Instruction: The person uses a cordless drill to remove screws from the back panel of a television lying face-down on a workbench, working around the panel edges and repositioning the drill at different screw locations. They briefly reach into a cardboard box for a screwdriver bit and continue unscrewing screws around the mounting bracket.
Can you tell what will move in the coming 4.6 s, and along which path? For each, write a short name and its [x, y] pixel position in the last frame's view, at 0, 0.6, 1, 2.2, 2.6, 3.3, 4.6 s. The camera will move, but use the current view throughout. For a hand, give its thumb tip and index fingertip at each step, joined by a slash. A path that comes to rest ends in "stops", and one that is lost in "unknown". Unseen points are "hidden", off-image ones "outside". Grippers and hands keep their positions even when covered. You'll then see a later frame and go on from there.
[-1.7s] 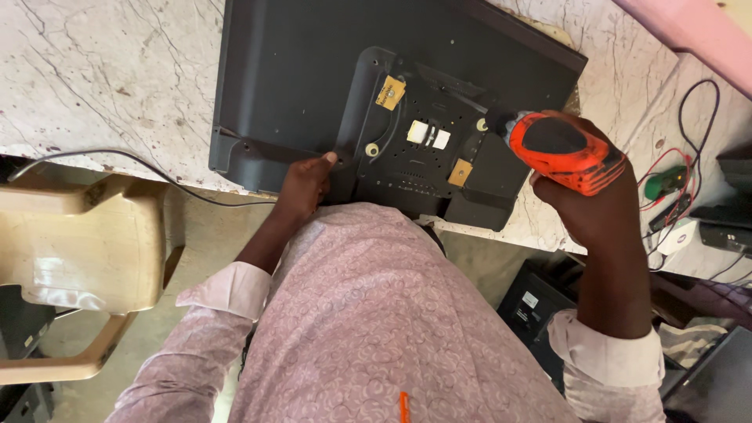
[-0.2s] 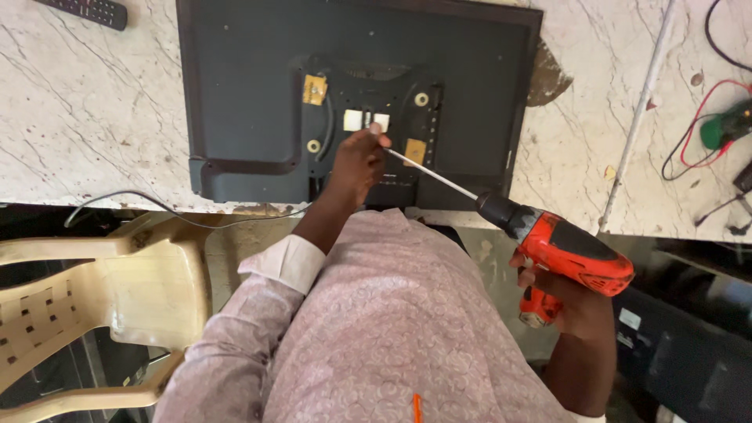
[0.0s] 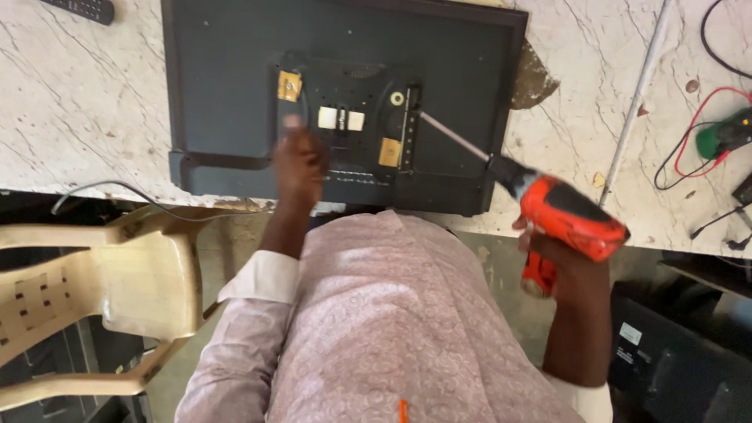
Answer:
orange and black cordless drill: [564, 216] [529, 151] [502, 125] [617, 148] [605, 244] [607, 212] [397, 181]
left hand: [292, 122]/[302, 148] [234, 150]/[230, 170] [241, 153]/[236, 171] [282, 142]/[298, 152] [376, 155]/[401, 174] [298, 220]/[316, 243] [274, 287]/[274, 306]
right hand: [530, 240]/[533, 213] [501, 182]/[509, 132] [495, 157]/[495, 91] [586, 188]/[586, 152] [578, 276]/[566, 227] [578, 246]/[572, 227] [390, 212]/[381, 184]

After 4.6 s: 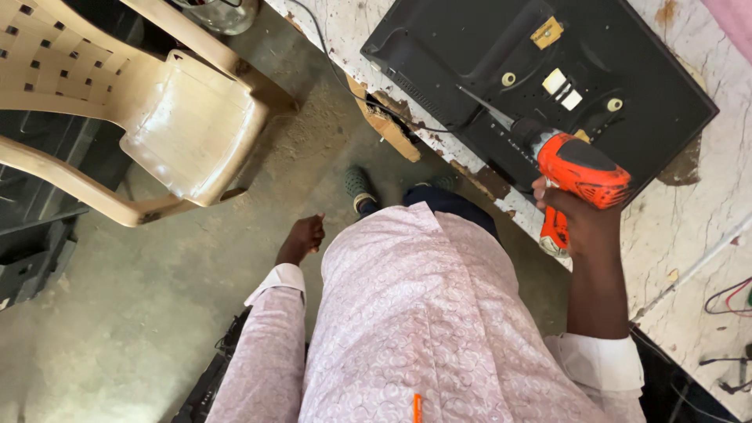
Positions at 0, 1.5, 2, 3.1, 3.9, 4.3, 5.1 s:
orange and black cordless drill: [578, 170] [527, 154] [536, 189] [634, 330] [609, 263] [611, 255] [623, 257]
left hand: [328, 207]/[319, 224] outside outside [404, 139]/[426, 69] [401, 110]/[431, 83] [396, 99]/[423, 68] [396, 91]/[419, 73]
right hand: [546, 194]/[555, 166] [493, 168]/[494, 153] [497, 206]/[502, 188] [598, 314]/[623, 312] [592, 256]/[639, 253] [587, 259]/[624, 242] [543, 224]/[556, 197]

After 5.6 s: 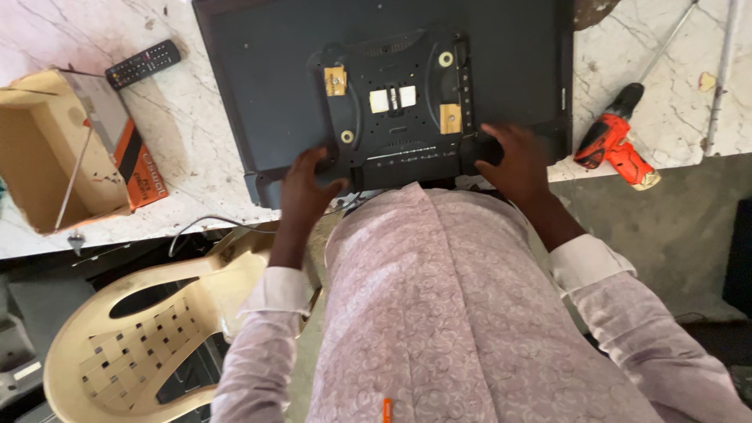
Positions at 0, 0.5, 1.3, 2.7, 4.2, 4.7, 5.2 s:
orange and black cordless drill: [609, 137] [609, 137] [609, 137] [727, 141] [574, 169] [611, 65] [629, 46]
left hand: [346, 182]/[324, 149] [350, 134]/[337, 130] [339, 135]/[342, 136] [333, 128]/[330, 128] [312, 107]/[323, 125] stops
right hand: [480, 167]/[485, 128] [446, 134]/[452, 118] [453, 130]/[455, 126] [669, 163]/[673, 141] [539, 200]/[535, 172] [597, 123]/[590, 94] [613, 110]/[606, 82]

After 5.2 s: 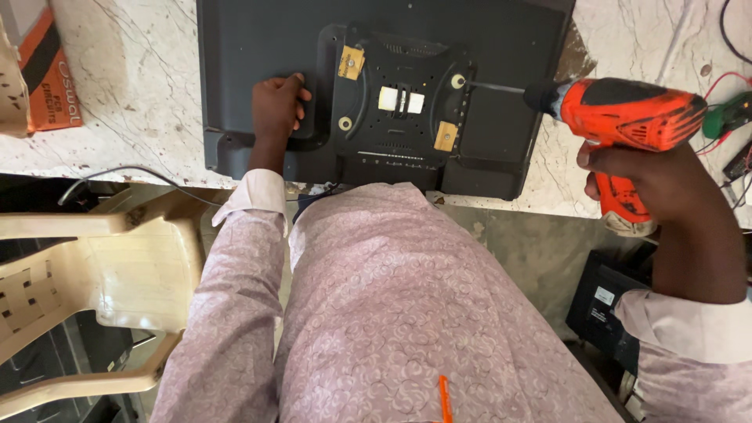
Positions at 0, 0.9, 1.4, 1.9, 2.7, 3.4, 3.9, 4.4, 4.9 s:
orange and black cordless drill: [623, 116] [650, 175] [498, 190] [481, 189] [488, 140] [440, 167] [452, 139] [439, 150] [449, 150]
right hand: [591, 163]/[588, 139] [604, 215]/[593, 185] [484, 225]/[477, 202] [471, 223]/[466, 197] [481, 187]/[468, 156] [446, 206]/[429, 150] [457, 184]/[448, 152] [450, 193]/[444, 143] [458, 195]/[448, 158]

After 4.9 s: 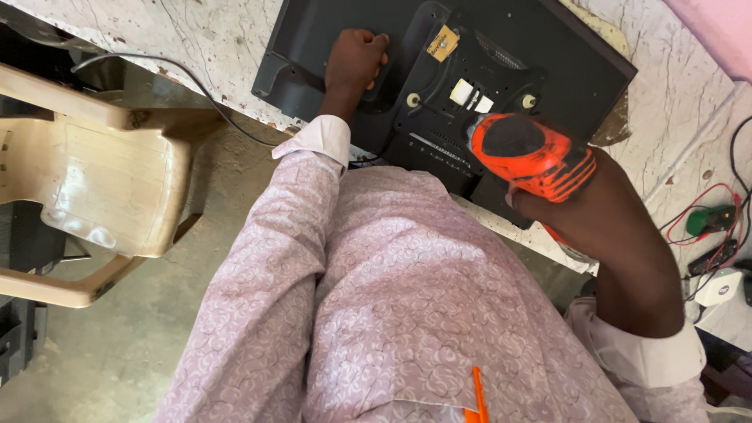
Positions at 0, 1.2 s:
orange and black cordless drill: [529, 155] [633, 254]
left hand: [385, 34]/[380, 61] [399, 133]/[404, 95]
right hand: [514, 201]/[513, 164] [596, 263]/[612, 239]

